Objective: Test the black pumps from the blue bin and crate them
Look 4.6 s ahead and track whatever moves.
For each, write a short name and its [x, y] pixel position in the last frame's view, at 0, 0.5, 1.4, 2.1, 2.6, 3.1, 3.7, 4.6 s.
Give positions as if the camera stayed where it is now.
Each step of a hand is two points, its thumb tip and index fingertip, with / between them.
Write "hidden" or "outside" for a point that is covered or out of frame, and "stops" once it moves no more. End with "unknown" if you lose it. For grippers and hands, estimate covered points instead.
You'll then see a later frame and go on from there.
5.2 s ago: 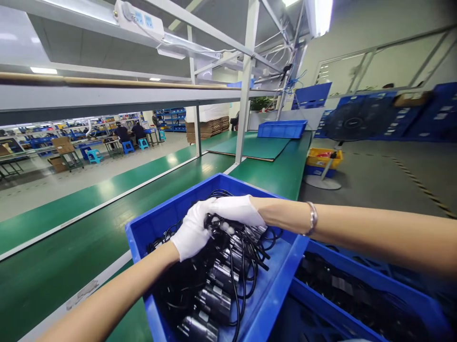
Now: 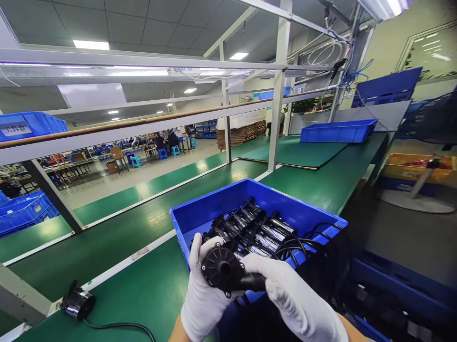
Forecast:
black pump with cable: [223, 269] [221, 265] [223, 239] [197, 231] [175, 112] [153, 57] [122, 235] [121, 236]
left hand: [239, 284]/[194, 236] [239, 282]/[196, 233] [200, 244]/[202, 234] [190, 224]/[215, 227] [202, 206]/[194, 193] [176, 193]/[172, 187] [109, 259]/[106, 257] [146, 247]/[147, 239]
right hand: [268, 285]/[240, 289] [263, 280]/[239, 284] [242, 216]/[244, 237] [215, 255]/[202, 203] [169, 126]/[174, 101] [150, 67]/[140, 52] [132, 237]/[132, 233] [199, 244]/[198, 239]

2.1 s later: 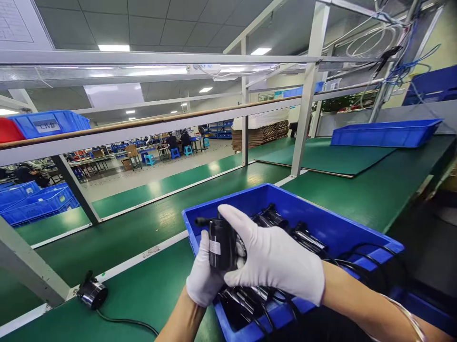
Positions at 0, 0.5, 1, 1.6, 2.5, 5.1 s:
black pump with cable: [221, 243] [204, 105] [207, 36] [146, 232] outside outside
black pump with cable: hidden hidden hidden hidden [214, 258] outside
left hand: [206, 229]/[233, 235] [218, 211]/[209, 195] [190, 194]/[186, 187] [121, 254]/[118, 250] [158, 247]/[159, 239] outside/[248, 337]
right hand: [232, 266]/[219, 207] [189, 124]/[197, 97] [176, 57]/[166, 42] [143, 235]/[144, 230] [211, 250]/[211, 244] outside

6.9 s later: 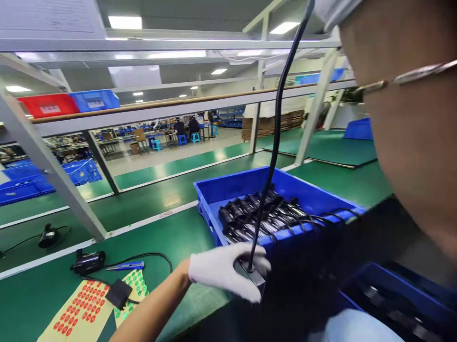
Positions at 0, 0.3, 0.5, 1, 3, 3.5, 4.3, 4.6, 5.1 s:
black pump with cable: hidden [147, 132] [148, 162] [168, 196] stops
black pump with cable: hidden hidden hidden hidden [291, 274] [294, 269] [276, 262] [267, 258] [216, 179]
left hand: [261, 293]/[264, 254] [158, 196]/[159, 197] [160, 195]/[158, 194] [162, 187]/[160, 185] [331, 313]/[272, 229] [327, 306]/[264, 226] [273, 256]/[283, 253] [252, 238]/[291, 256] [280, 267]/[311, 266]

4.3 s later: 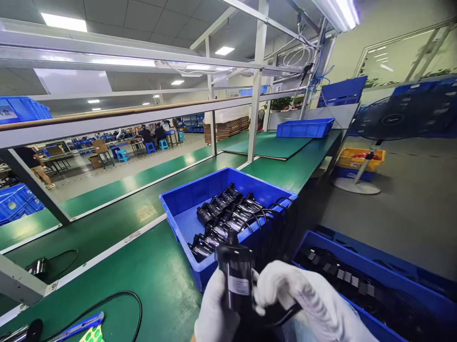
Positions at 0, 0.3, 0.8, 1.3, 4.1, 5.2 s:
black pump with cable: [236, 275] [236, 275] [174, 185] [159, 163] [96, 234] [96, 234]
left hand: [232, 271]/[243, 259] [213, 254]/[249, 262] [233, 296]/[264, 275] [135, 212]/[132, 206] [264, 313]/[233, 253] [268, 325]/[239, 260]
right hand: [279, 265]/[265, 298] [243, 300]/[241, 230] unknown

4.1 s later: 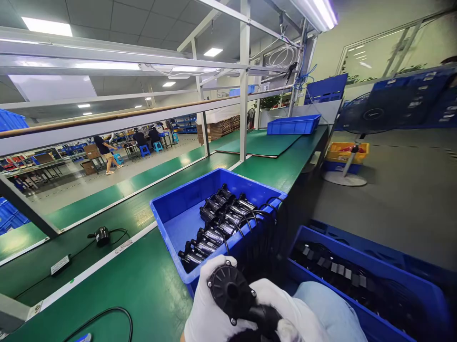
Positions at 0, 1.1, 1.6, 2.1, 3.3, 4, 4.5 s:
black pump with cable: [232, 292] [233, 292] [237, 292] [243, 290] hidden [160, 153] [152, 208]
left hand: [252, 327]/[222, 261] outside/[229, 268] [266, 337]/[232, 268] [236, 310]/[224, 263] [210, 272]/[249, 259] [127, 209]/[126, 212] [127, 223]/[124, 224]

